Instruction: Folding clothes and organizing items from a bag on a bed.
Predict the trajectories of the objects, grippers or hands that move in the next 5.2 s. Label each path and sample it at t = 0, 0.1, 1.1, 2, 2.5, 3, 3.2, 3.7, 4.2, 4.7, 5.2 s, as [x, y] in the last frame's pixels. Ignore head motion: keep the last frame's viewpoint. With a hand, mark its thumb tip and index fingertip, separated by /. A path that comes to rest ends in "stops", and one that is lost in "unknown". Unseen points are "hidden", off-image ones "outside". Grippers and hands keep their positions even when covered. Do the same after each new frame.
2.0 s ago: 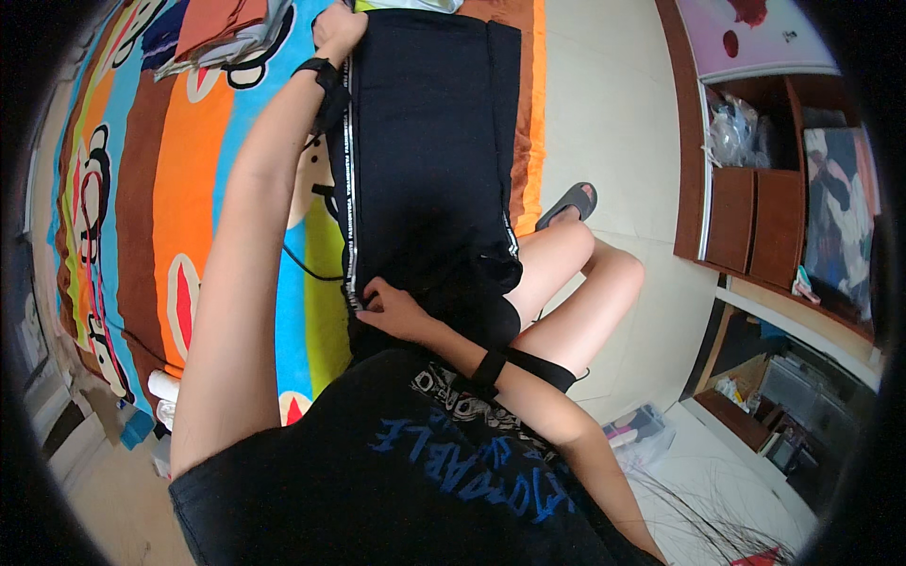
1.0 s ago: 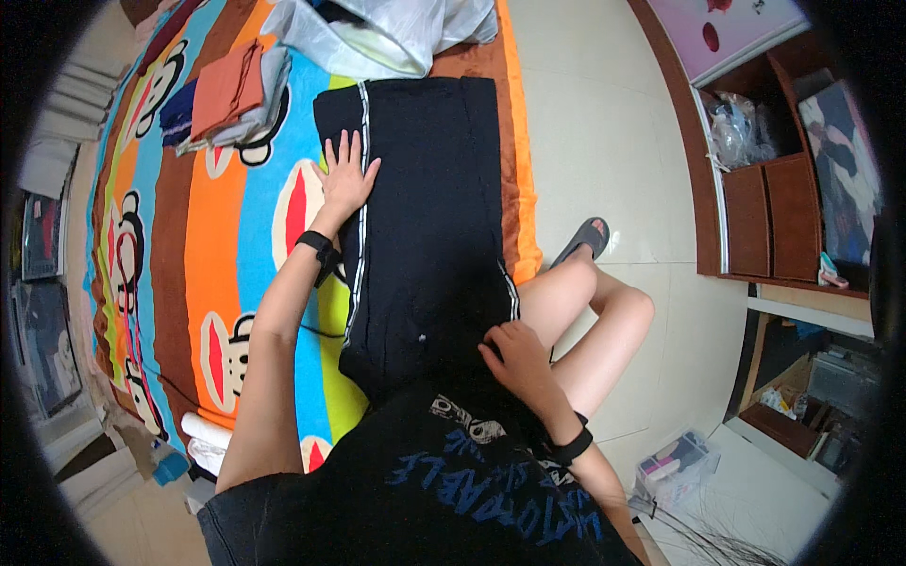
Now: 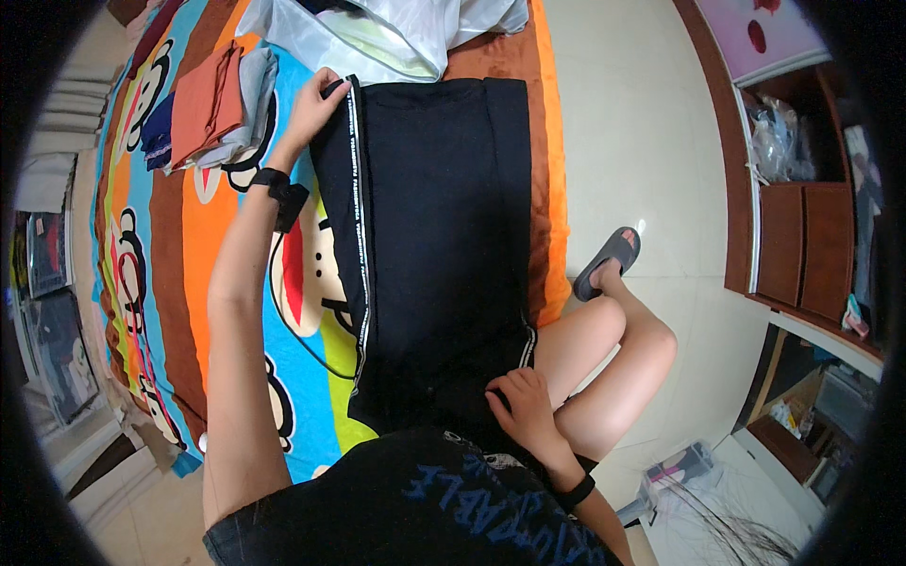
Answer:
black pants with white side stripes: [442, 255] [441, 256] [440, 282] [446, 309] [448, 347] [449, 361] [448, 360] [435, 272] [435, 259] [432, 233] [431, 226]
left hand: [350, 80]/[337, 83] [344, 82]/[330, 84] [398, 342]/[396, 305] [425, 454]/[430, 435] [427, 487]/[429, 463] [377, 462]/[366, 466] [392, 410]/[374, 421] [371, 326]/[364, 294] [392, 394]/[384, 378] [375, 251]/[347, 251] [353, 234]/[357, 227]
right hand: [494, 392]/[497, 385] [494, 392]/[497, 385] [508, 405]/[502, 388] [548, 442]/[544, 435] [536, 482]/[544, 471] [531, 493]/[539, 481] [534, 427]/[550, 428] [505, 332]/[512, 290] [505, 335]/[509, 311] [518, 261]/[527, 247] [529, 213]/[518, 207]

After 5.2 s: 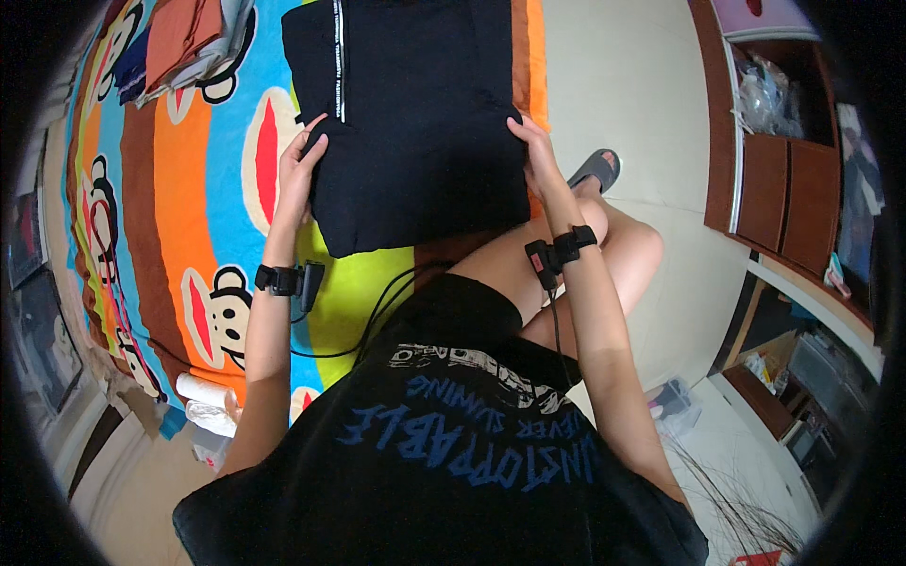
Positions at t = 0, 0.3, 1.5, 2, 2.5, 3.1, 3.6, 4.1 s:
black pants with white side stripes: [411, 125] [416, 124] [417, 110] [410, 117] [412, 125] [424, 138] [421, 182] [423, 177]
left hand: [330, 133]/[335, 128] [336, 128]/[321, 135] [319, 31]/[312, 33] [351, 24]/[335, 35] [334, 17]/outside [292, 124]/[289, 104] [367, 263]/[363, 248] [353, 170]/[313, 163]
right hand: [512, 116]/[499, 112] [501, 115]/[508, 121] [517, 61]/[521, 53] [459, 35]/[472, 31] [456, 9]/outside [525, 122]/[525, 95] [517, 219]/[514, 202] [510, 158]/[522, 143]

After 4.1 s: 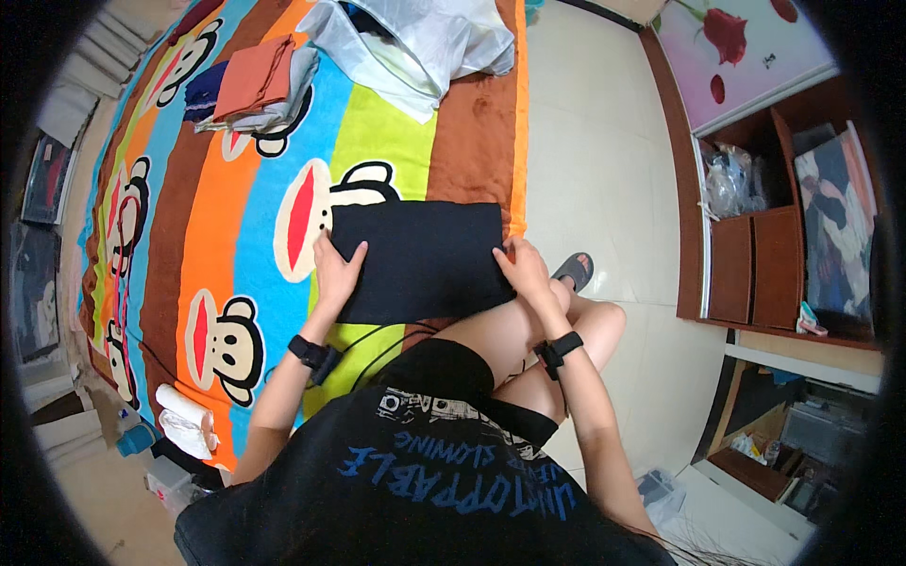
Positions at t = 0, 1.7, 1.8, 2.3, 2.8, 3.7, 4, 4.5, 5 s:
black pants with white side stripes: [420, 260] [480, 258] [482, 260] [481, 247] [476, 253] [448, 245] [447, 246] [452, 250] [273, 87]
left hand: [365, 244]/[332, 232] [466, 238]/[460, 210] [467, 236]/[454, 209] [485, 274]/[443, 232] [459, 280]/[462, 275] [434, 292]/[439, 282] [436, 289]/[444, 284] [455, 281]/[453, 281] [252, 97]/[252, 92]
right hand: [492, 252]/[503, 241] [499, 223]/[508, 212] [498, 226]/[510, 214] [491, 271]/[525, 243] [492, 258]/[498, 253] [456, 305]/[457, 280] [450, 294]/[452, 288] [475, 295]/[477, 277] [579, 328]/[582, 318]

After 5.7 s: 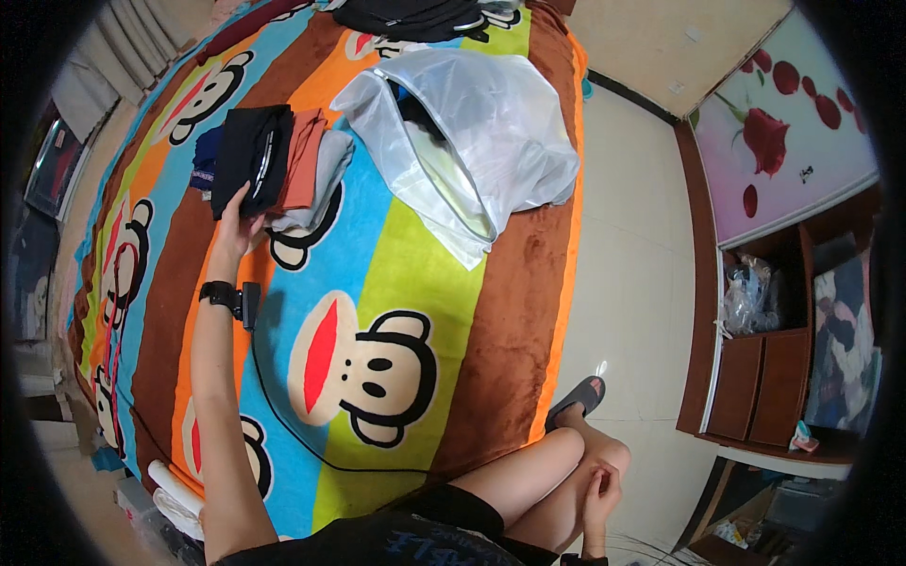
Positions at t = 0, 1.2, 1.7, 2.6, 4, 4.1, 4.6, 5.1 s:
light pink quilted garment: hidden [444, 155] [462, 167] [308, 423] [511, 517] [518, 511] [515, 495] [506, 493]
left hand: [249, 178]/[259, 193] [469, 178]/[451, 160] [485, 180]/[482, 183] [362, 507]/[322, 473] [493, 549]/[521, 548] [490, 543]/[518, 537] [463, 532]/[492, 535] [449, 493]/[479, 491]
right hand: [603, 470]/[601, 462] [600, 477]/[599, 478] [596, 470]/[597, 468] [542, 471]/[547, 459] [631, 555]/[630, 552] [616, 554]/[617, 554] [511, 561]/[529, 542] outside/[493, 563]

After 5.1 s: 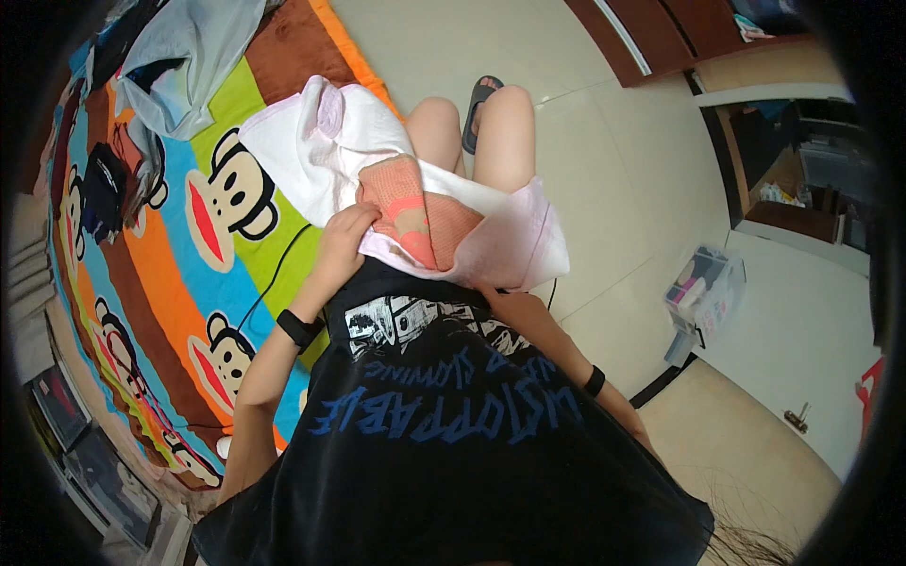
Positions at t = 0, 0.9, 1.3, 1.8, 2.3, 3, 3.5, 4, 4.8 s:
light pink quilted garment: [411, 198] [408, 254] [406, 272] [418, 150] outside [358, 57] [59, 125] [263, 180] [266, 177]
left hand: [358, 236]/[375, 212] [301, 324]/[309, 300] [268, 294]/[267, 273] [57, 139]/[70, 113] unknown
right hand: [497, 305]/[487, 289] [593, 336]/[579, 328] [585, 386]/[569, 377] [812, 114]/[788, 83] unknown

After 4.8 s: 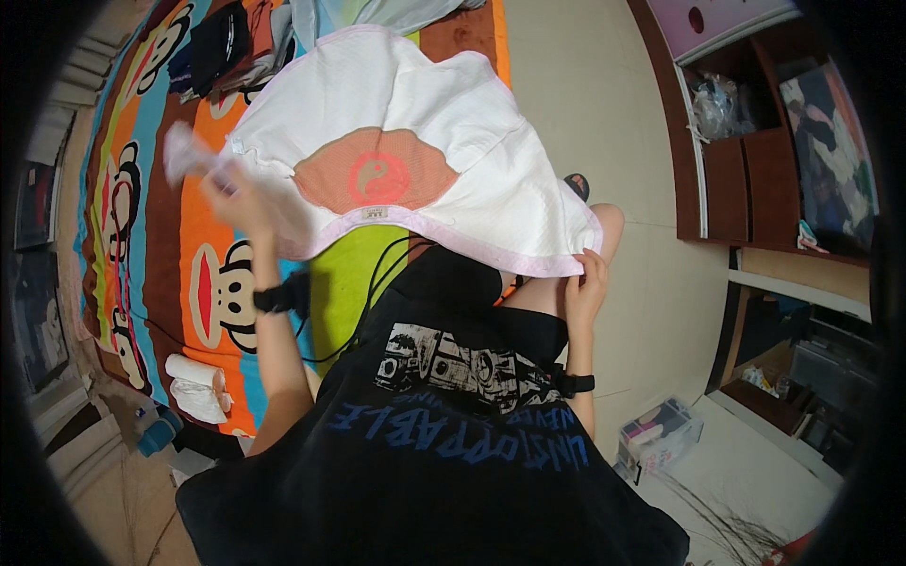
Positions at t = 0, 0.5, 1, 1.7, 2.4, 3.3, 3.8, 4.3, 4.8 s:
light pink quilted garment: [396, 156] [424, 147] [412, 149] [399, 188] [387, 182] [382, 179] [388, 181] [378, 179] [371, 188]
left hand: [257, 137]/[251, 141] [437, 61]/[423, 59] [318, 132]/[293, 126] [248, 261]/[244, 262] [333, 138]/[322, 110] [321, 105]/[303, 96] [391, 79]/[379, 70] [362, 140]/[342, 114] [278, 188]/[252, 178]
right hand: [579, 272]/[578, 257] [579, 275]/[579, 264] [582, 281]/[582, 268] [645, 319]/[647, 311] [479, 48]/[496, 16] [432, 250]/[432, 235] [419, 273]/[421, 260] [409, 277]/[416, 267] [425, 258]/[425, 245]

